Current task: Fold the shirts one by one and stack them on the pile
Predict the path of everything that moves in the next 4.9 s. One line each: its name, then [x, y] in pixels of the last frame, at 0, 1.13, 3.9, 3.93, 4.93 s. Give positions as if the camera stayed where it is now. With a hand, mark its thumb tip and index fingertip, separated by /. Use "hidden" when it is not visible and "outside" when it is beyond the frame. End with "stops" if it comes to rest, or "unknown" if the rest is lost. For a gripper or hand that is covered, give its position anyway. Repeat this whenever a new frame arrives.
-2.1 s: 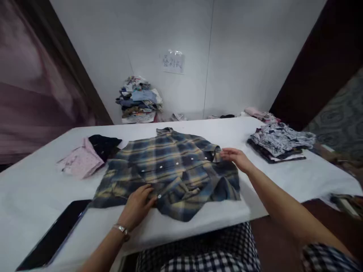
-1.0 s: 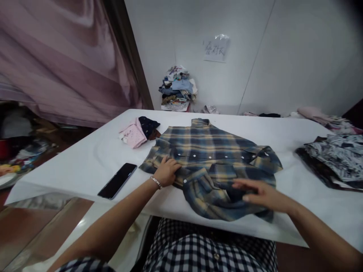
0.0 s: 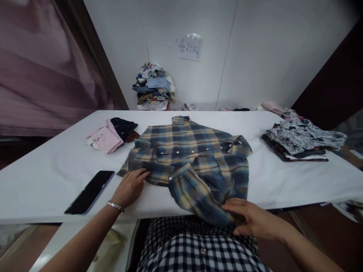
blue and yellow plaid shirt: [190, 162] [186, 148] [189, 154] [190, 154] [193, 155]
left hand: [141, 181]/[150, 174] [141, 139]/[140, 140] [139, 157]/[136, 164] [139, 159]/[137, 165] [142, 177]/[139, 169]

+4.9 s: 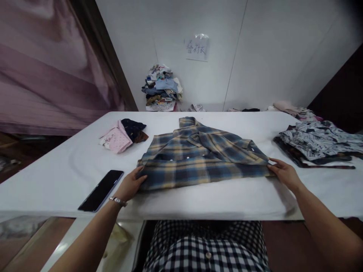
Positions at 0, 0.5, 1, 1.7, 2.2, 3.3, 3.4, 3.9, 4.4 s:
blue and yellow plaid shirt: [200, 157] [198, 158] [199, 160] [187, 158] [188, 159] [196, 158] [198, 157] [192, 158] [190, 156]
left hand: [149, 177]/[147, 169] [147, 146]/[146, 149] [157, 135]/[156, 134] [165, 144]/[164, 142] [168, 144]/[168, 143] [181, 158]/[183, 160] [182, 156]/[183, 157] [169, 145]/[172, 144] [159, 175]/[171, 170]
right hand: [267, 166]/[267, 161] [229, 170]/[224, 163] [213, 178]/[206, 167] [213, 172]/[208, 165] [224, 142]/[226, 141] [247, 172]/[240, 167] [253, 168]/[246, 166] [262, 157]/[257, 153] [263, 165]/[255, 158]

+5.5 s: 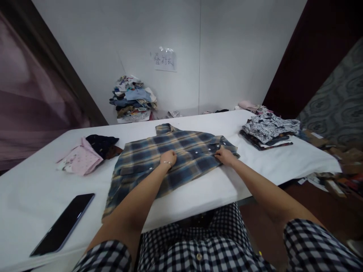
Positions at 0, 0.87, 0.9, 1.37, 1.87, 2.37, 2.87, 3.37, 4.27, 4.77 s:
blue and yellow plaid shirt: [169, 160] [166, 160] [166, 159] [165, 160] [164, 160] [164, 161] [169, 165] [178, 163] stops
left hand: [175, 154]/[174, 154] [177, 175]/[177, 167] [177, 178]/[177, 168] [170, 190]/[170, 177] [169, 192]/[169, 178] [170, 192]/[170, 179] [170, 193]/[170, 180] [126, 164]/[119, 167] [142, 144]/[139, 143] [176, 129]/[169, 126]
right hand: [215, 156]/[214, 156] [236, 148]/[233, 147] [237, 150]/[233, 148] [224, 166]/[222, 159] [221, 151]/[216, 150] [225, 140]/[224, 143] [210, 156]/[208, 151] [212, 158]/[209, 153] [211, 158]/[209, 152] [209, 157]/[208, 151]

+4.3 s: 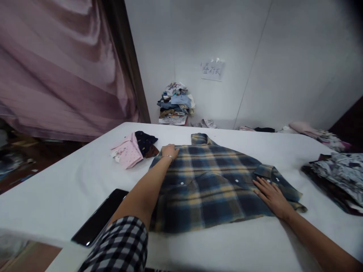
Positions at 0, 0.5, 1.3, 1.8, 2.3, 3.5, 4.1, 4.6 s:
blue and yellow plaid shirt: [213, 184] [208, 181] [201, 183] [199, 186] [199, 188] [205, 198] [200, 194] [200, 192]
left hand: [178, 149]/[175, 148] [214, 141]/[206, 135] [217, 173]/[224, 172] [174, 160]/[184, 154] [179, 159]/[182, 159] [162, 186]/[167, 187] [163, 178]/[165, 175] [178, 183]/[184, 183]
right hand: [256, 192]/[252, 181] [255, 190]/[252, 180] [253, 189]/[251, 179] [257, 163]/[256, 162] [268, 139]/[267, 140] [291, 154]/[300, 157] [232, 169]/[229, 168] [248, 173]/[241, 165]

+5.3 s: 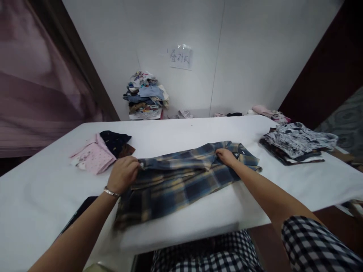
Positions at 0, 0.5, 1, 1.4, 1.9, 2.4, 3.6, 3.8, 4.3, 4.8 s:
blue and yellow plaid shirt: [181, 180] [189, 177] [195, 175] [193, 174] [194, 173] [196, 174] [203, 174] [203, 174] [201, 174] [199, 175]
left hand: [137, 168]/[139, 170] [147, 171]/[146, 168] [157, 162]/[154, 163] [171, 162]/[167, 162] [172, 154]/[171, 153] [154, 171]/[147, 168] [135, 190]/[132, 191] [135, 191]/[133, 191] [135, 191]/[133, 191] [133, 186]/[127, 188]
right hand: [219, 154]/[214, 154] [195, 171]/[192, 162] [193, 177]/[191, 167] [194, 177]/[192, 168] [194, 177]/[191, 168] [194, 178]/[191, 168] [152, 167]/[151, 165] [146, 174]/[147, 169] [155, 169]/[150, 168] [145, 194]/[144, 183]

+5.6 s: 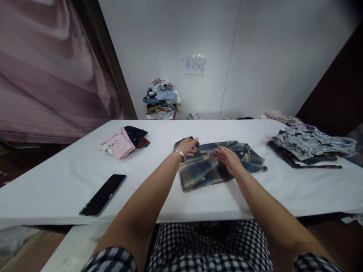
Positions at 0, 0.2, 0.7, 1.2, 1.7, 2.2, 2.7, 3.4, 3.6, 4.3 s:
blue and yellow plaid shirt: [216, 164] [216, 163] [216, 163] [216, 164] [212, 164] [232, 160] [230, 159] [213, 167] [214, 166] [217, 167]
left hand: [195, 140]/[193, 143] [181, 150]/[178, 151] [184, 160]/[177, 159] [184, 161]/[177, 159] [180, 162]/[177, 157] [216, 144]/[212, 140] [208, 154]/[206, 156] [199, 163]/[195, 163] [201, 163]/[196, 164] [211, 148]/[205, 144]
right hand: [221, 148]/[218, 147] [224, 154]/[222, 152] [202, 165]/[197, 157] [196, 161]/[195, 150] [188, 169]/[191, 159] [242, 147]/[231, 149] [237, 161]/[234, 150] [225, 170]/[219, 159] [226, 168]/[221, 159] [231, 170]/[227, 172]

